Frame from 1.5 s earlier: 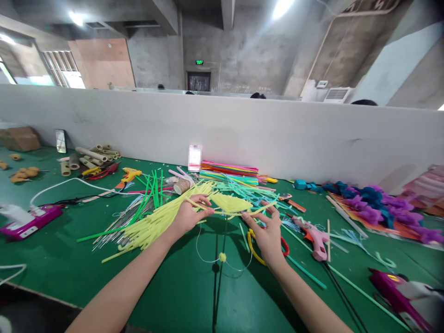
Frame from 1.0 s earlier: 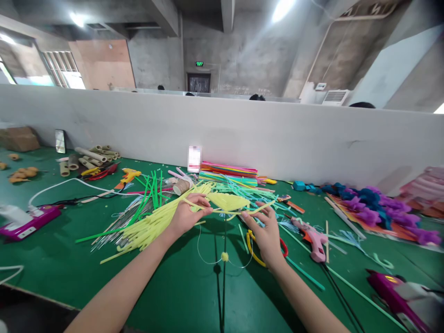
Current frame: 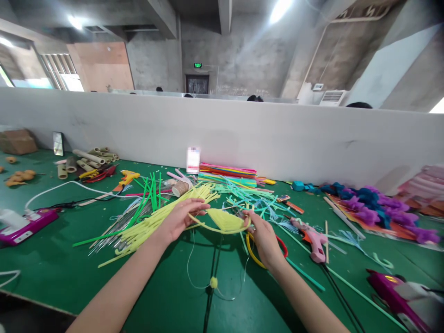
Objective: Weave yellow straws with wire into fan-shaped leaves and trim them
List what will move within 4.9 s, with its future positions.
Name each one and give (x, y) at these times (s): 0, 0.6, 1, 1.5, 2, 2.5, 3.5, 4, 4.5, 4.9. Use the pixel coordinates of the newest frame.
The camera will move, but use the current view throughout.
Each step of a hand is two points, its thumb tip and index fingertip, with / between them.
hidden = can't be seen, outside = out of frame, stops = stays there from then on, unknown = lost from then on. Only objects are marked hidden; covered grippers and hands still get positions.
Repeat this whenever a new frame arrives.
yellow woven leaf on wire stem: (225, 220) (209, 227) (208, 224) (214, 227) (213, 224) (214, 224) (223, 222) (222, 223) (228, 230) (225, 228)
left hand: (201, 202)/(204, 201) (200, 220)/(198, 227) (200, 217)/(195, 223) (200, 217)/(198, 224) (197, 215)/(193, 222) (197, 215)/(196, 224) (215, 215)/(214, 223) stops
right hand: (253, 210)/(244, 223) (234, 221)/(228, 240) (226, 233)/(223, 250) (245, 218)/(239, 226) (232, 264)/(234, 209) (229, 243)/(239, 204) (225, 241)/(208, 226) (230, 239)/(215, 223) (233, 240)/(246, 244) (233, 239)/(232, 223)

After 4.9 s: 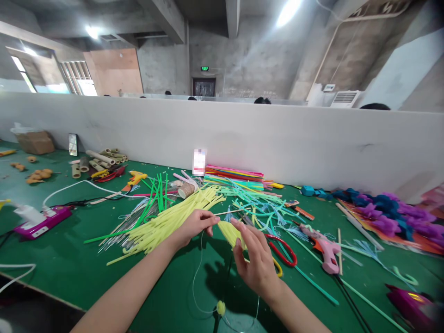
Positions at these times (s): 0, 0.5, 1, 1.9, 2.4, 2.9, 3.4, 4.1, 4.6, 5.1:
yellow woven leaf on wire stem: (231, 232) (228, 229) (230, 234) (233, 233) (233, 234) (232, 236) (227, 216) (227, 209) (231, 215) (235, 213)
left hand: (220, 218)/(217, 227) (221, 220)/(218, 228) (222, 222)/(221, 227) (222, 222)/(223, 230) (222, 221)/(224, 222) (226, 230)/(228, 228) (213, 211)/(212, 207) (210, 206)/(210, 201) (215, 212)/(213, 206) (213, 208)/(210, 210)
right hand: (239, 244)/(239, 227) (236, 246)/(218, 235) (229, 249)/(215, 237) (227, 239)/(230, 217) (228, 238)/(225, 226) (227, 241)/(226, 223) (255, 219)/(258, 209) (241, 227)/(237, 225) (244, 224)/(241, 226) (247, 222)/(246, 224)

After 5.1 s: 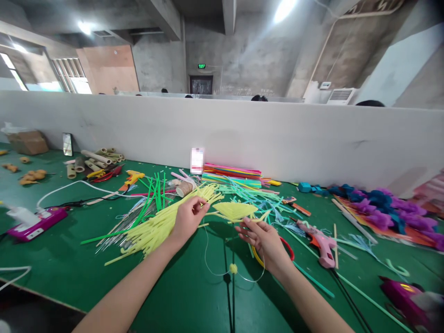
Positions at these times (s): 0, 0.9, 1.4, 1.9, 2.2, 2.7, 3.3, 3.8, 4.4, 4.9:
yellow woven leaf on wire stem: (233, 211) (226, 209) (227, 217) (228, 223) (229, 223) (228, 221) (229, 222) (230, 221) (230, 221) (236, 213)
left hand: (212, 207)/(209, 208) (227, 219)/(231, 223) (228, 224)/(230, 226) (226, 228)/(227, 230) (227, 227)/(226, 227) (226, 226)/(225, 225) (236, 235)/(232, 228) (238, 237)/(235, 232) (237, 239)/(236, 236) (232, 226)/(231, 231)
right hand: (245, 220)/(245, 222) (245, 220)/(261, 211) (239, 230)/(236, 231) (238, 232)/(236, 235) (242, 234)/(239, 239) (241, 234)/(238, 238) (238, 231)/(238, 229) (238, 231)/(238, 231) (239, 231)/(237, 232) (269, 210)/(262, 207)

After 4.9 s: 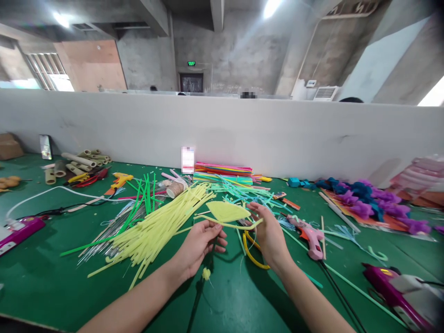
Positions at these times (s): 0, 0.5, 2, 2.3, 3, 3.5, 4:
yellow woven leaf on wire stem: (226, 212) (214, 199) (224, 215) (223, 215) (222, 210) (214, 206) (214, 210)
left hand: (223, 225)/(222, 230) (213, 216)/(217, 217) (233, 241)/(228, 234) (233, 241)/(228, 234) (222, 225)/(221, 231) (212, 215)/(212, 225) (214, 216)/(211, 228)
right hand: (259, 207)/(252, 205) (247, 212)/(242, 215) (234, 226)/(233, 227) (234, 226)/(233, 227) (231, 228)/(229, 228) (236, 223)/(239, 215) (241, 217)/(241, 221)

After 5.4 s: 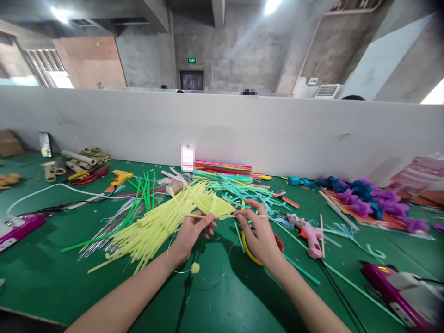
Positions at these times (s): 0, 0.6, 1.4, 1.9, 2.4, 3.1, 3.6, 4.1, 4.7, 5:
yellow woven leaf on wire stem: (214, 206) (215, 209) (215, 207) (216, 207) (215, 207) (216, 208) (219, 213) (217, 219) stops
left hand: (214, 214)/(216, 221) (220, 221)/(218, 227) (217, 218)/(216, 225) (218, 219)/(216, 227) (218, 220)/(218, 226) (219, 221)/(220, 227) (206, 240)/(215, 237) (227, 207)/(225, 206) (230, 213)/(222, 219) (230, 212)/(221, 219)
right hand: (241, 216)/(235, 216) (230, 223)/(226, 226) (251, 209)/(247, 215) (232, 223)/(230, 220) (244, 213)/(243, 217) (241, 215)/(240, 215) (247, 216)/(243, 217) (242, 218)/(240, 221) (240, 220)/(238, 223) (240, 221)/(238, 224)

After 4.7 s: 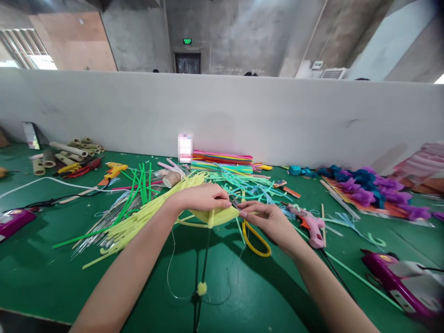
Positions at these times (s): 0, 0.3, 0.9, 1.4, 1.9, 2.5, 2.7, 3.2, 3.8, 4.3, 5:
yellow woven leaf on wire stem: (214, 216) (214, 216) (211, 214) (213, 217) (212, 223) (212, 223) (212, 223) (211, 223) (210, 223) (208, 223) (170, 170)
left hand: (231, 206)/(221, 212) (230, 205)/(220, 212) (228, 203)/(217, 210) (230, 207)/(222, 213) (240, 223)/(235, 225) (240, 223)/(234, 227) (240, 223)/(233, 226) (239, 221)/(237, 223) (237, 221)/(237, 222) (237, 222)/(235, 222) (185, 147)/(184, 150)
right hand: (241, 213)/(239, 216) (241, 214)/(239, 217) (240, 216)/(239, 220) (242, 215)/(240, 218) (244, 218)/(240, 221) (244, 215)/(242, 219) (244, 214)/(242, 218) (242, 213)/(238, 215) (239, 216)/(233, 216) (238, 217)/(231, 218) (270, 191)/(265, 192)

